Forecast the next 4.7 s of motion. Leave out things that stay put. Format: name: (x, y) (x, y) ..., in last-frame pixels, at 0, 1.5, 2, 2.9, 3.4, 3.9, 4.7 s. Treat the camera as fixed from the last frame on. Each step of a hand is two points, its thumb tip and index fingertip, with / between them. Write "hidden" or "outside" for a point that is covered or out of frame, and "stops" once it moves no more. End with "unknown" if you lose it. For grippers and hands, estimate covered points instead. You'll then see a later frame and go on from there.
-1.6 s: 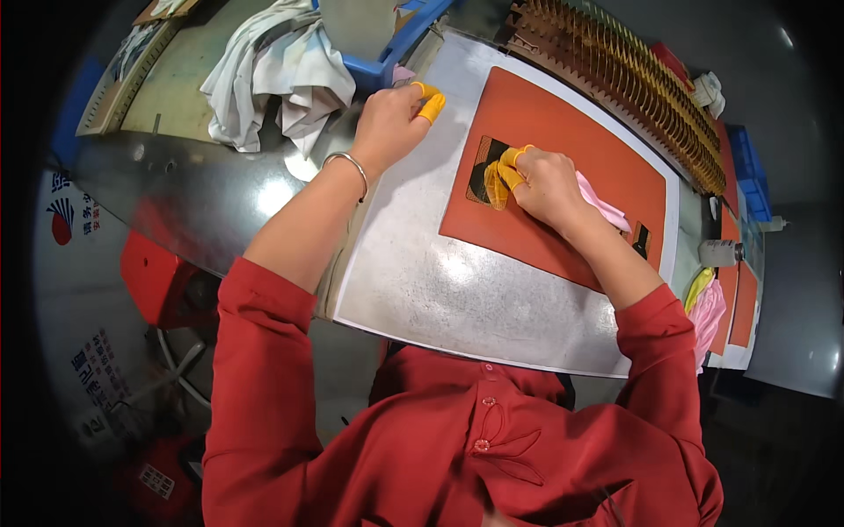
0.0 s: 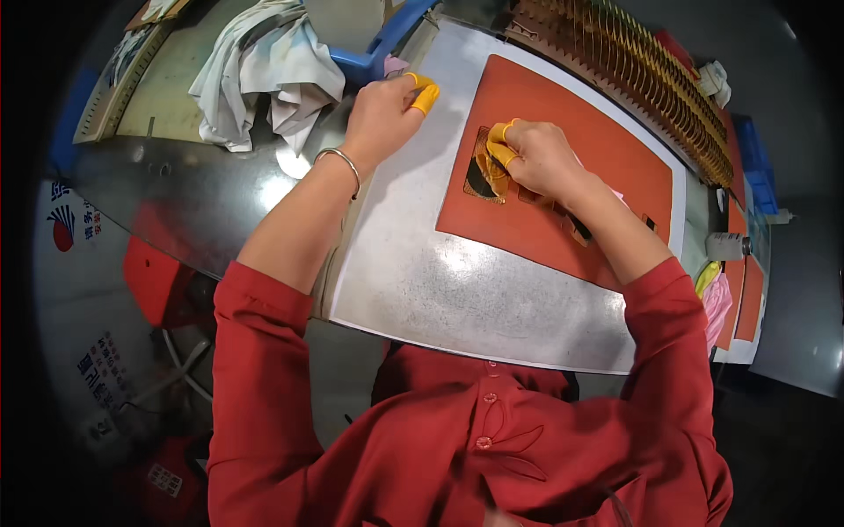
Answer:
pink cloth with grey wiping pad: (615, 196) outside (549, 19) (598, 192) (590, 180) (599, 180) (596, 175)
translucent squeeze bottle: (348, 18) (340, 1) outside (342, 17) stops
left hand: (430, 94)/(421, 91) (371, 18)/(320, 2) (370, 17)/outside (435, 110)/(433, 94) stops
right hand: (495, 161)/(495, 159) outside outside (503, 142)/(501, 140) (503, 142)/(502, 139) (504, 142)/(506, 141) (498, 149)/(500, 145)

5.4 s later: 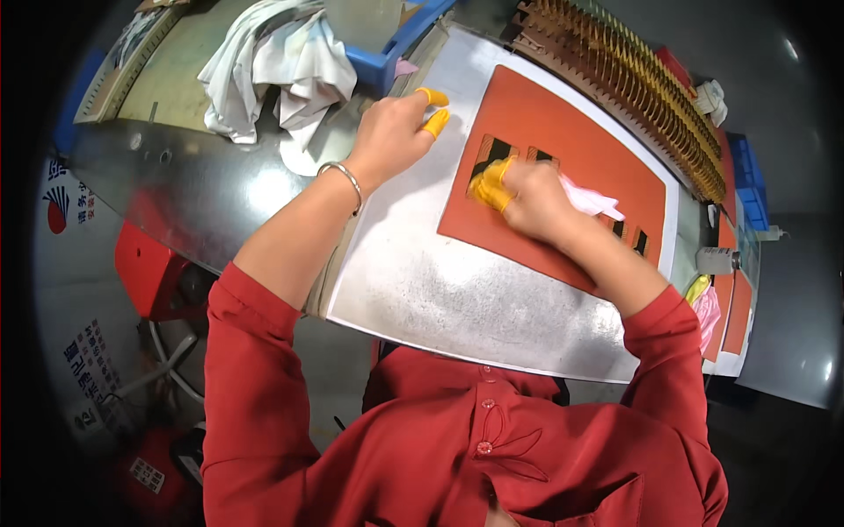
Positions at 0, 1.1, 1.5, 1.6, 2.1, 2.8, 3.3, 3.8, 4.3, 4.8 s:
pink cloth with grey wiping pad: (584, 199) (469, 1) outside outside (570, 56) (618, 245) (617, 241) (620, 231) (619, 239) (616, 223)
translucent squeeze bottle: (364, 20) outside outside outside outside (370, 7) stops
left hand: (445, 116)/(442, 103) (390, 20)/outside (380, 23)/(335, 3) (377, 23)/(333, 4) (380, 27)/outside (432, 112)/(440, 80) (436, 116)/(442, 88) stops
right hand: (493, 191)/(494, 187) outside outside outside outside (535, 197)/(539, 195) (539, 179)/(546, 182) (536, 187)/(542, 187) (534, 208)/(540, 206) (536, 196)/(535, 193)

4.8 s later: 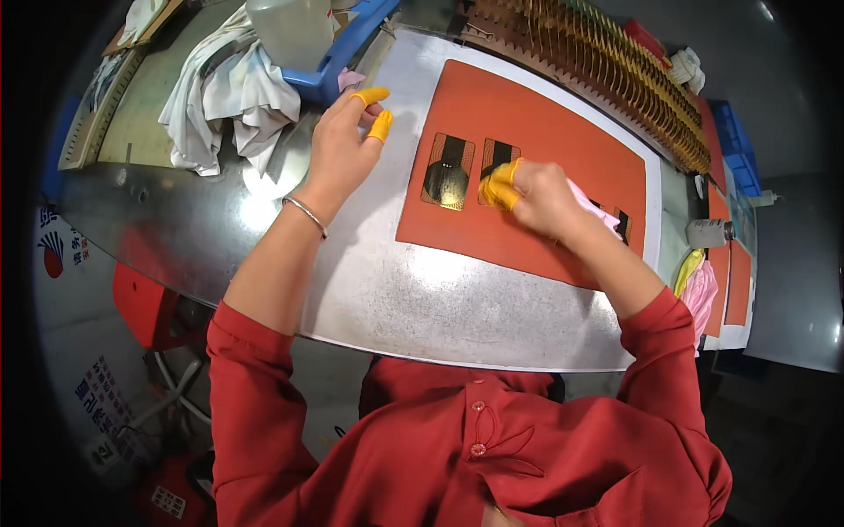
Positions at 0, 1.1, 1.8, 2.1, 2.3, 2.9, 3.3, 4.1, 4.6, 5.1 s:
pink cloth with grey wiping pad: (588, 207) (592, 208) hidden hidden hidden (598, 191) (607, 201) (648, 296) (620, 269) (623, 268)
left hand: (384, 119)/(386, 96) (385, 120)/(387, 98) (388, 122)/(390, 100) (386, 123)/(389, 99) (389, 124)/(390, 106) (391, 122)/(395, 99) (392, 124)/(395, 103) (528, 234)/(562, 173) (467, 143)/(460, 90) (404, 131)/(401, 99)
right hand: (501, 189)/(499, 186) (501, 207)/(503, 204) (509, 148)/(506, 142) (513, 146)/(508, 143) (514, 148)/(512, 142) (502, 167)/(501, 163) (506, 171)/(511, 169) (641, 255)/(634, 256) (551, 221)/(555, 217) (552, 216)/(552, 212)

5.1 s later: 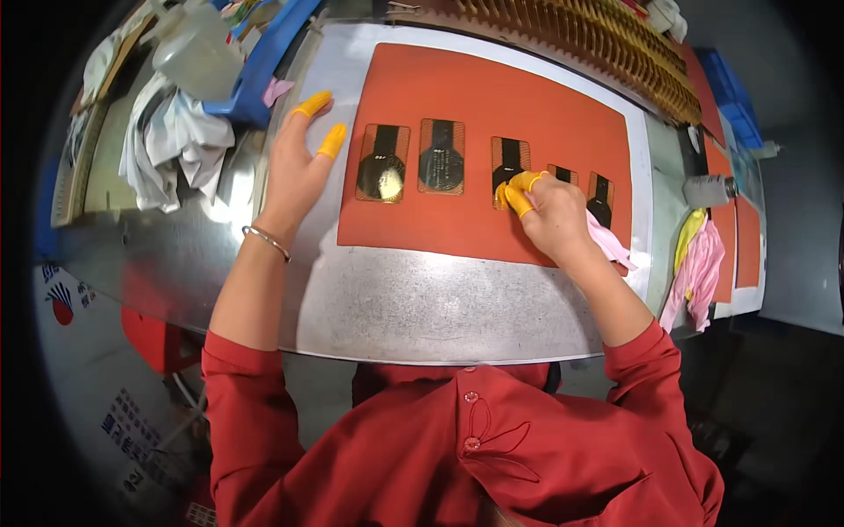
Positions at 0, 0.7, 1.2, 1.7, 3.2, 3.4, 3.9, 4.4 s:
pink cloth with grey wiping pad: (604, 238) (601, 212) (603, 218) (607, 223) (609, 195) (607, 196) (610, 190) (614, 197)
left hand: (337, 129)/(329, 98) (330, 128)/(320, 98) (313, 119)/(307, 94) (310, 121)/(307, 93) (313, 120)/(310, 95) stops
right hand: (515, 190)/(516, 185) (514, 173)/(517, 169) (512, 181)/(511, 176) (513, 192)/(520, 191) (515, 171)/(510, 164) (516, 174)/(515, 169) (518, 175)/(516, 170) (522, 178)/(526, 175)

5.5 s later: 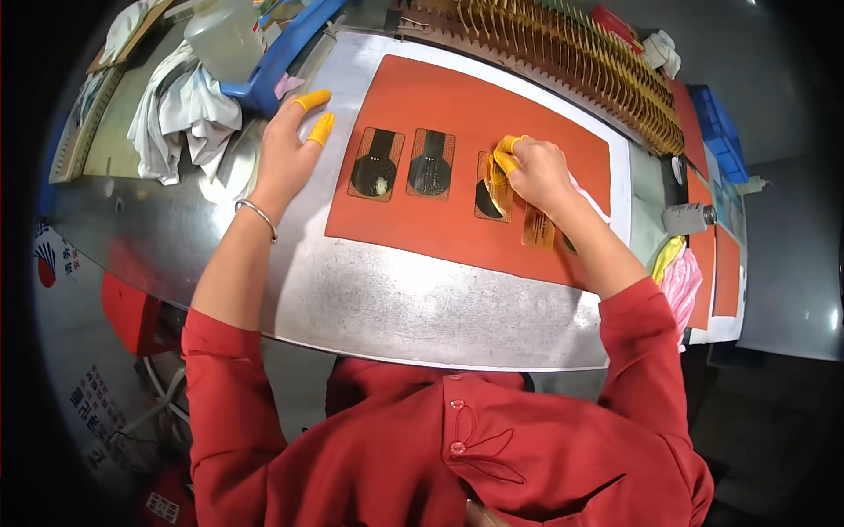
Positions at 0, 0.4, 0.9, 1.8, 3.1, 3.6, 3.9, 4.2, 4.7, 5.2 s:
pink cloth with grey wiping pad: (587, 200) hidden hidden (595, 194) (575, 187) (541, 184) (522, 180) (526, 161) (488, 163) (488, 239)
left hand: (325, 122)/(326, 98) (326, 124)/(325, 100) (329, 123)/(328, 99) (326, 123)/(328, 99) (322, 124)/(324, 102) (333, 123)/(333, 104) (332, 124)/(333, 103) (335, 122)/(334, 104) (339, 121)/(340, 104) (348, 133)/(349, 106)
right hand: (505, 163)/(509, 162) (504, 163)/(502, 159) (505, 160)/(502, 154) (506, 163)/(507, 157) (486, 179)/(489, 175) (445, 179)/(446, 172) (420, 177)/(426, 173) (418, 147)/(422, 143) (385, 171)/(384, 165) (454, 199)/(446, 207)

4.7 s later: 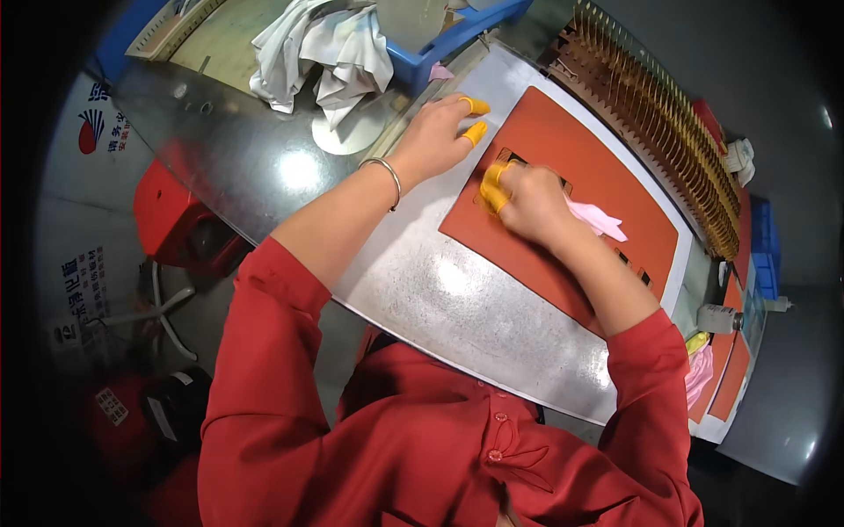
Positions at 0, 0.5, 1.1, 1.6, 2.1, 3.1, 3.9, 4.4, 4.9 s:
pink cloth with grey wiping pad: (592, 219) (583, 285) (616, 317) (557, 154) (502, 15) (537, 20) (650, 347) (648, 349) (645, 343)
translucent squeeze bottle: (411, 18) (411, 18) (411, 18) (411, 18) (411, 2) outside outside stops
left hand: (479, 127)/(482, 111) (493, 143)/(501, 119) (625, 307)/(644, 260) (500, 121)/(458, 37) (434, 26)/outside (423, 18)/outside (477, 100)/(476, 60) (480, 107)/(483, 73) (473, 108)/(481, 78)
right hand: (501, 189)/(501, 183) (574, 243)/(563, 246) (644, 279)/(633, 268) (542, 47)/(530, 60) outside outside (605, 294)/(608, 290) (606, 287)/(608, 288) (604, 283)/(606, 286)

